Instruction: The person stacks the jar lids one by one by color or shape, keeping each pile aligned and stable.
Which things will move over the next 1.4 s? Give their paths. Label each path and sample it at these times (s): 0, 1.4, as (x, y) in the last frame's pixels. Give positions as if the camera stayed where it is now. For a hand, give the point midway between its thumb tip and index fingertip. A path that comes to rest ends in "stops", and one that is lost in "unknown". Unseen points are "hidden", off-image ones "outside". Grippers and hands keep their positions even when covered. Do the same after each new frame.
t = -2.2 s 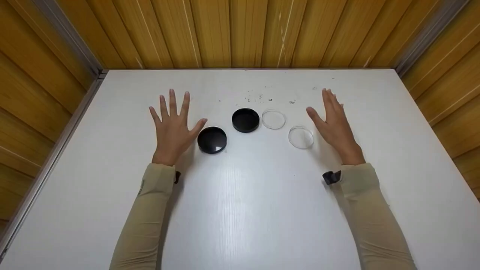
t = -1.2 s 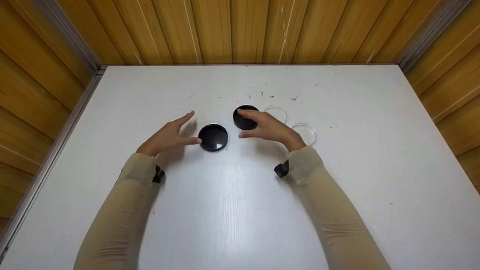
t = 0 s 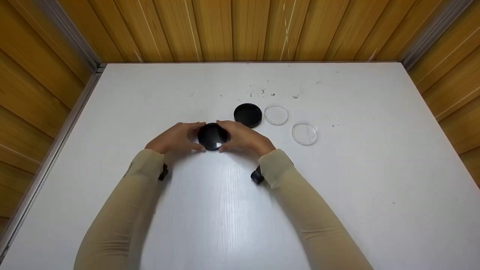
black round jar lid: (212, 137) (227, 141)
left hand: (210, 139) (225, 146)
right hand: (222, 137) (236, 144)

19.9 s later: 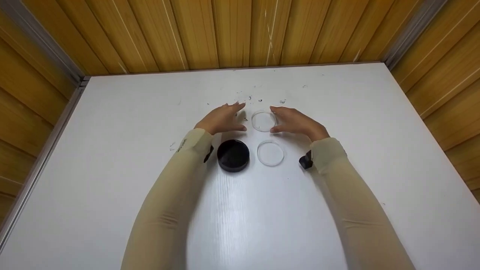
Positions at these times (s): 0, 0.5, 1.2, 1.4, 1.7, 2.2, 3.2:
clear round jar lid: (263, 121) (260, 124) (256, 125) (257, 123) (258, 124) (261, 130) (269, 146)
left hand: (250, 120) (252, 127) (252, 127) (253, 126) (254, 127) (258, 133) (266, 150)
right hand: (275, 121) (270, 125) (265, 125) (265, 124) (267, 125) (272, 131) (281, 148)

